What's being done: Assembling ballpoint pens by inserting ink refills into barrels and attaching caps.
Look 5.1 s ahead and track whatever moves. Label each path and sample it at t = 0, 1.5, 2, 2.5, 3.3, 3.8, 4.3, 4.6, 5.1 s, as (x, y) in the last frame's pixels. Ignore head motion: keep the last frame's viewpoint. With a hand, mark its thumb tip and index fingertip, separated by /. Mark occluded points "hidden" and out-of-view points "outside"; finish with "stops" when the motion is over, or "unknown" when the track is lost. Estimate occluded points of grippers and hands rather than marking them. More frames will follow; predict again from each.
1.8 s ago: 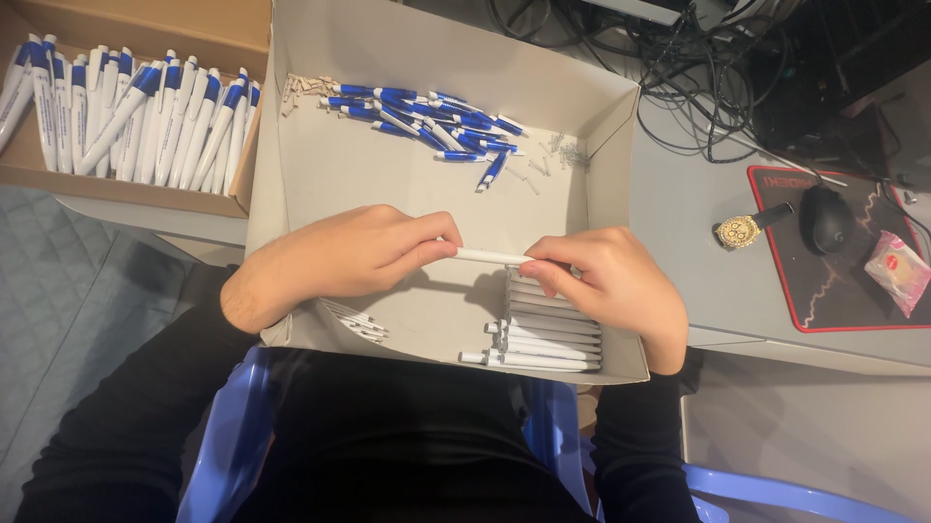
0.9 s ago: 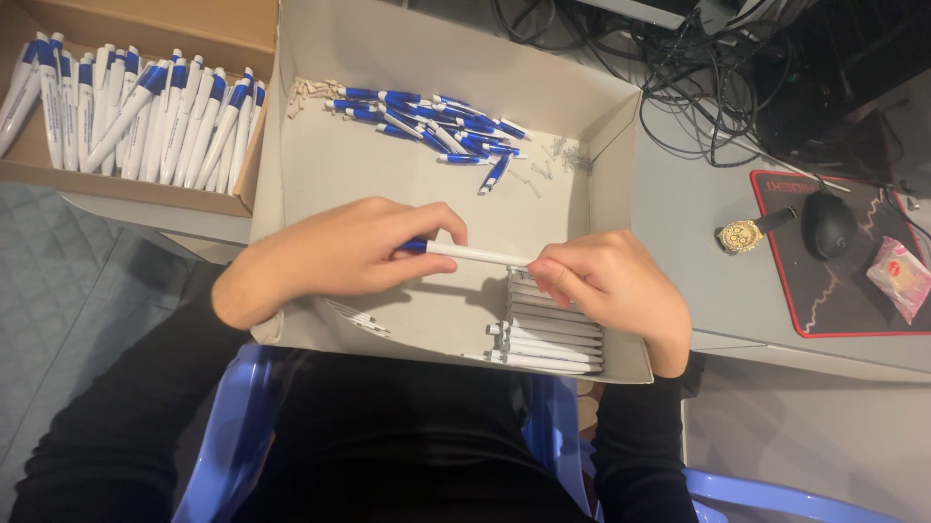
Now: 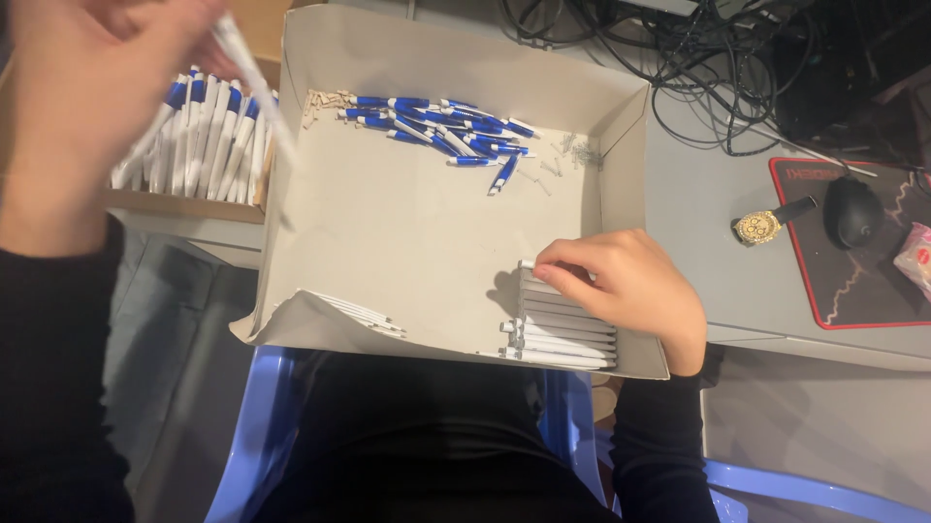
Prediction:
white pen with blue cap: (250, 76) (250, 142) stops
thin white ink refill: hidden hidden hidden hidden hidden (382, 285) (407, 249) (416, 242) (444, 218)
white pen barrel: hidden hidden hidden hidden hidden (562, 269) (575, 201) (575, 209) (572, 218)
left hand: outside/(230, 51) (235, 57)/(211, 32) (362, 263)/(374, 248) (349, 302)/(349, 292) (338, 308)/(343, 310) (359, 283)/(357, 285) (396, 249)/(392, 251) (411, 239)/(407, 240) (440, 216)/(434, 216)
right hand: (545, 269)/(545, 279) (548, 270)/(546, 277) (554, 267)/(544, 276) (556, 267)/(545, 273) (557, 265)/(545, 273) (559, 261)/(547, 268) (555, 194)/(559, 191) (544, 189)/(554, 188) (526, 191)/(549, 208)

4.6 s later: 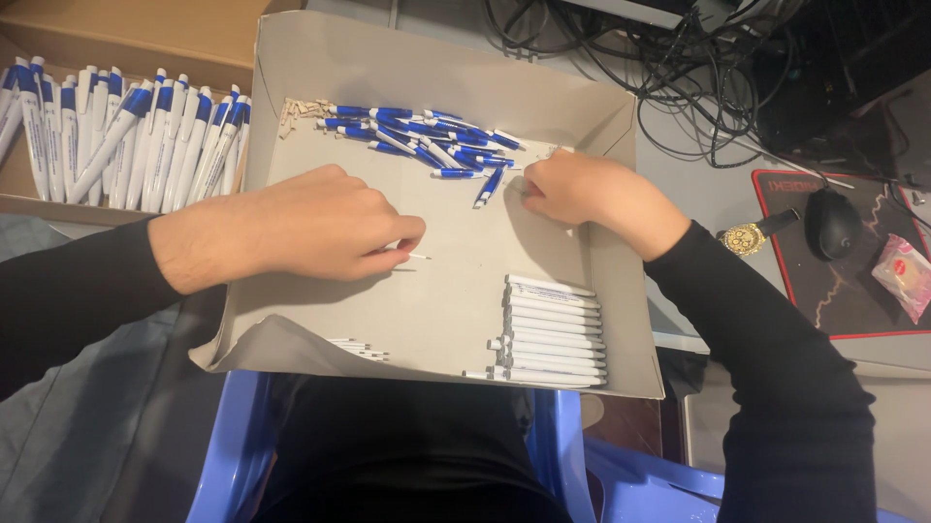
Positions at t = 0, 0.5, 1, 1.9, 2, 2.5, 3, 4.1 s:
thin white ink refill: (402, 253) (430, 229) (458, 232) (461, 238) (460, 235) (440, 226) stops
small metal spring: hidden (519, 192) (494, 234) (490, 241) (488, 238) (467, 232) (459, 237) (460, 237)
white pen barrel: (564, 218) (562, 228) (557, 245) (545, 250) (536, 248) (542, 278) stops
left hand: (396, 250)/(392, 251) (426, 227)/(420, 227) (444, 233)/(442, 230) (462, 241)/(462, 233) (461, 240)/(460, 232) (440, 232)/(447, 223) (435, 238)/(440, 233) (438, 238)/(443, 231)
right hand: (533, 197)/(543, 196) (516, 201)/(539, 218) (518, 243)/(506, 243) (501, 252)/(490, 246) (507, 254)/(497, 244) (532, 279)/(523, 271) (540, 283)/(528, 277) (536, 284)/(530, 279)

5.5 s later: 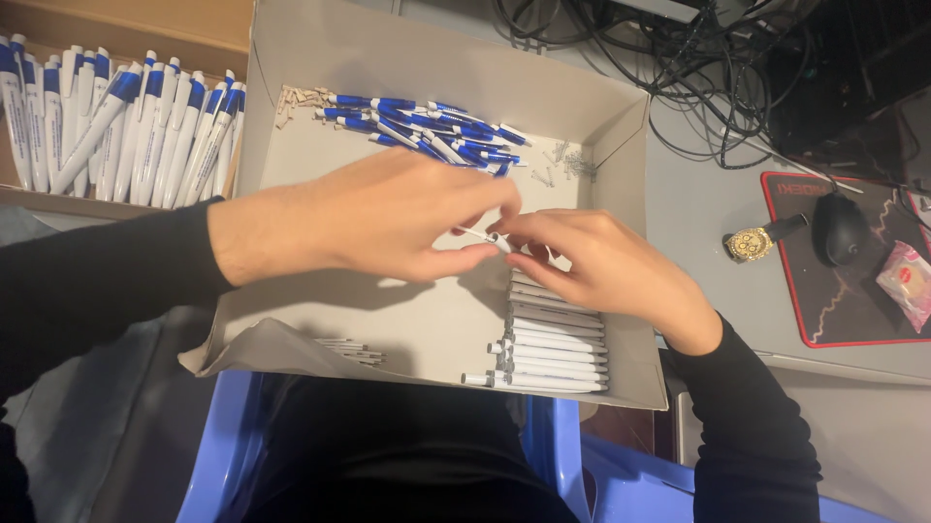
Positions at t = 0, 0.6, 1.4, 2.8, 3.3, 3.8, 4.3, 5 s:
white pen barrel: (521, 250) (503, 259) (500, 260) (524, 248) (521, 259) (520, 263) (525, 255) (548, 215)
small beige plastic plunger: hidden hidden hidden (523, 229) (522, 238) (524, 240) (523, 228) (519, 201)
left hand: (484, 247)/(498, 229) (289, 102)/(301, 112) (266, 116)/(279, 142) (514, 222)/(516, 226) (510, 228)/(509, 232) (519, 224)/(503, 235) (514, 231)/(513, 221) (439, 174)/(436, 166)
right hand: (516, 258)/(496, 242) (511, 270)/(497, 253) (507, 268)/(491, 258) (516, 254)/(509, 250) (510, 267)/(504, 249) (510, 272)/(512, 251) (513, 249)/(510, 246) (527, 214)/(512, 216)

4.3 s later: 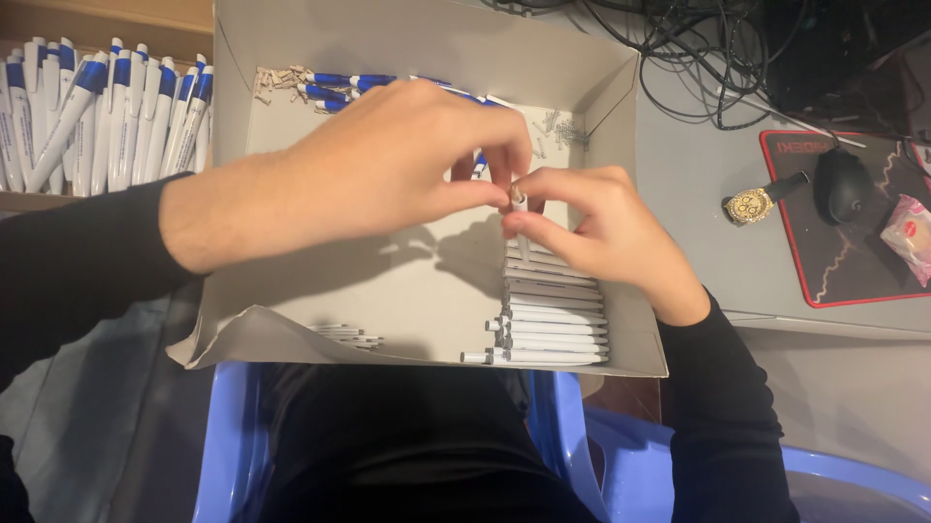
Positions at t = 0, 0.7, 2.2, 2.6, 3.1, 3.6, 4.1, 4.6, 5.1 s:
white pen barrel: (521, 222) (543, 179) (528, 204) (525, 210) (520, 220) (518, 227) (515, 229) (516, 223) (499, 187)
small beige plastic plunger: (516, 193) (512, 167) (480, 197) (477, 206) hidden hidden hidden hidden hidden
blue pen cap with white clip: hidden hidden (443, 200) (444, 199) (451, 213) (453, 220) (453, 224) (447, 221) (424, 178)
left hand: (507, 196)/(505, 186) (430, 149)/(426, 140) (416, 203)/(424, 195) (417, 204)/(432, 195) (426, 220)/(440, 208) (443, 223)/(445, 221) (450, 235)/(454, 237) (459, 237)/(465, 225) (439, 184)/(445, 188)
right hand: (508, 217)/(504, 214) (520, 179)/(506, 184) (515, 210)/(493, 194) (511, 217)/(484, 202) (506, 228)/(477, 212) (503, 226)/(474, 221) (491, 231)/(468, 222) (491, 228)/(475, 210) (504, 202)/(489, 180)

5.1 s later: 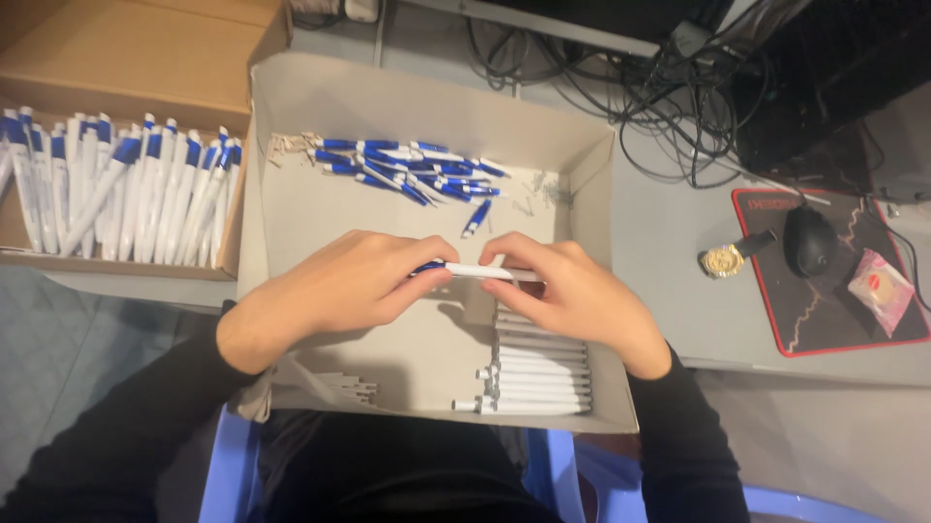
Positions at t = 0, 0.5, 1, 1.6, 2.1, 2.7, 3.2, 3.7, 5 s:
white pen barrel: (492, 273) (481, 270) (490, 267) (479, 270) (487, 276) (487, 283) (483, 289) (483, 295) (491, 300)
blue pen cap with white clip: (428, 267) (413, 260) (419, 263) (415, 269) (415, 272) (424, 275) hidden hidden (413, 293)
left hand: (441, 273)/(446, 273) (428, 261)/(429, 269) (431, 264)/(435, 264) (438, 281)/(440, 260) (442, 296)/(442, 270) (431, 272)/(429, 283) (432, 277)/(430, 292) (432, 283)/(436, 297) (439, 293)/(436, 308)
right hand: (496, 286)/(483, 268) (501, 272)/(482, 265) (515, 270)/(493, 246) (522, 257)/(522, 288) (517, 270)/(504, 272) (506, 286)/(496, 274) (505, 289)/(497, 288) (509, 292)/(523, 312) (504, 302)/(498, 301)

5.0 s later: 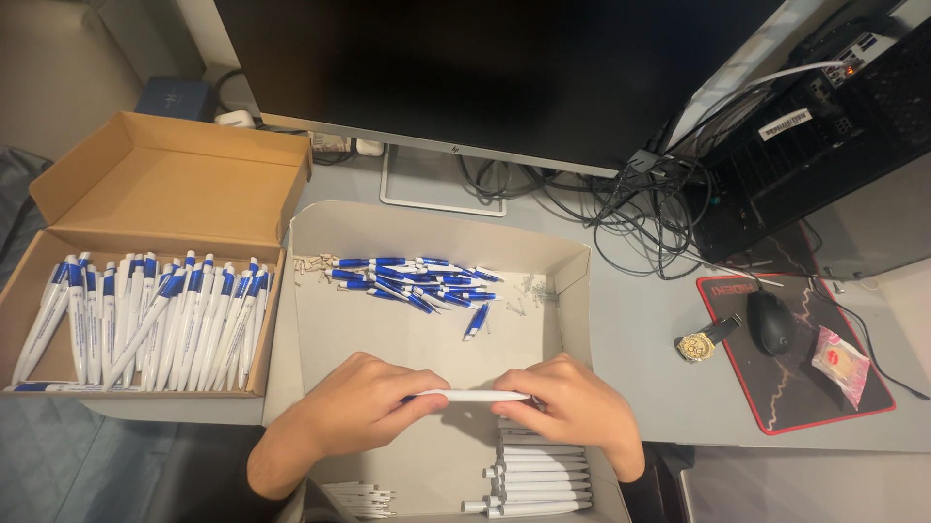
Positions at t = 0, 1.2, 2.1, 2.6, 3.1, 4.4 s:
white pen barrel: (486, 395) (486, 396) (421, 399) (185, 302) (201, 346) hidden
blue pen cap with white clip: (415, 395) hidden (382, 374) (147, 243) (162, 311) hidden
left hand: (440, 397)/(436, 409) (437, 394)/(449, 403) (410, 398)/(411, 376) (188, 246)/(137, 307) (141, 419)/(121, 479) (321, 468)/(324, 462)
right hand: (499, 405)/(494, 402) (495, 410)/(489, 403) (489, 424)/(526, 421) (491, 418)/(499, 418) (490, 405)/(497, 400) (401, 486)/(398, 472)

